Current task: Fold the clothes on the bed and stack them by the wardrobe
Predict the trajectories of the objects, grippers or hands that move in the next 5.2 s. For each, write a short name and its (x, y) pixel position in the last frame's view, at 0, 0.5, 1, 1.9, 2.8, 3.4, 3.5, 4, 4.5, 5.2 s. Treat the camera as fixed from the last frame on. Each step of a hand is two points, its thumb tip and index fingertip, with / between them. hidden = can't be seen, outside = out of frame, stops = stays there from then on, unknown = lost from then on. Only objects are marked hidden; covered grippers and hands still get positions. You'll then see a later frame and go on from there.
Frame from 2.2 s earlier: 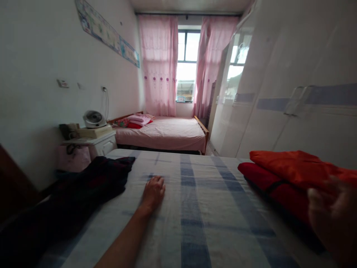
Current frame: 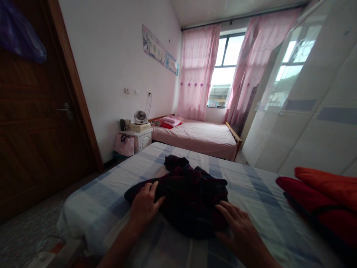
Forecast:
dark navy shirt with red and green pattern: (187, 197) (184, 219) (203, 220) (204, 218) (204, 216) (214, 226) (220, 246) (219, 245) (218, 241) (240, 198)
left hand: (161, 196)/(158, 183) (170, 190)/(171, 186) (173, 207)/(177, 201) (175, 210)/(177, 203) (176, 212)/(176, 205) (165, 189)/(176, 194) (179, 203)/(183, 198) (177, 216)/(186, 206) (179, 209)/(180, 212) (192, 137)/(192, 138)

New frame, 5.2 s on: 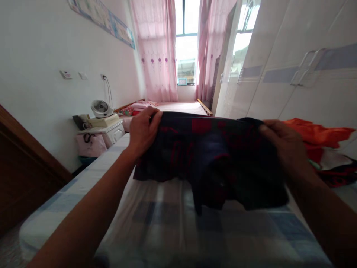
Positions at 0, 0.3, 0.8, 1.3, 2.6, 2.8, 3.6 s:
dark navy shirt with red and green pattern: (209, 155) (196, 175) (192, 168) (203, 173) (202, 150) (200, 163) (181, 180)
left hand: (160, 113)/(161, 115) (170, 154)/(169, 149) (161, 167)/(164, 166) (167, 190)/(175, 189) (124, 118)/(122, 117) (113, 128)/(110, 128) (179, 175)/(182, 168)
right hand: (259, 128)/(253, 128) (238, 154)/(237, 151) (222, 165)/(218, 167) (263, 149)/(259, 145) (269, 123)/(263, 119) (256, 134)/(251, 131) (224, 182)/(213, 177)

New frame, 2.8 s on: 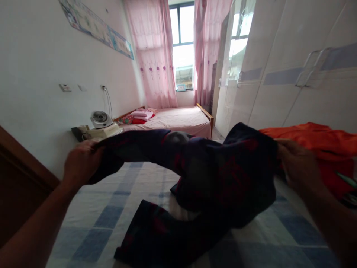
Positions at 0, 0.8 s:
dark navy shirt with red and green pattern: (209, 186) (186, 204)
left hand: (105, 147)/(103, 145) (184, 197)/(187, 188)
right hand: (273, 147)/(266, 142) (240, 208)/(225, 200)

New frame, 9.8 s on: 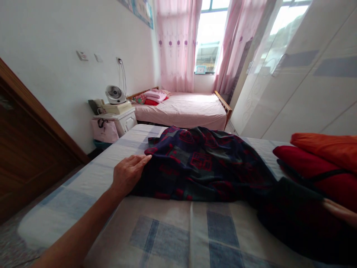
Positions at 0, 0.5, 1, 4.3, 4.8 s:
dark navy shirt with red and green pattern: (204, 167) (204, 166) (200, 166) (197, 163) (199, 173)
left hand: (145, 162)/(151, 157) (155, 165)/(157, 155) (137, 168)/(138, 159) (121, 180)/(122, 181) (107, 196)/(115, 195)

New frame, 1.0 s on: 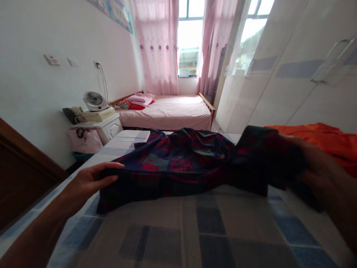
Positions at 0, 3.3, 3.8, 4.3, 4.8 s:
dark navy shirt with red and green pattern: (187, 165) (185, 163) (187, 172) stops
left hand: (121, 176)/(123, 166) (106, 190)/(107, 191) (90, 210)/(99, 208) (107, 191)/(120, 186) (141, 171)/(143, 162)
right hand: (272, 137)/(259, 139) (260, 186)/(253, 183) (285, 217)/(276, 208) unknown

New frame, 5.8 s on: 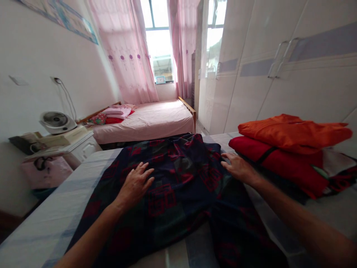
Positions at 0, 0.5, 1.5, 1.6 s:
left hand: (153, 178)/(154, 170) (159, 174)/(157, 165) stops
right hand: (221, 161)/(220, 157) (229, 157)/(230, 156) (207, 165)/(205, 157) (208, 165)/(205, 157)

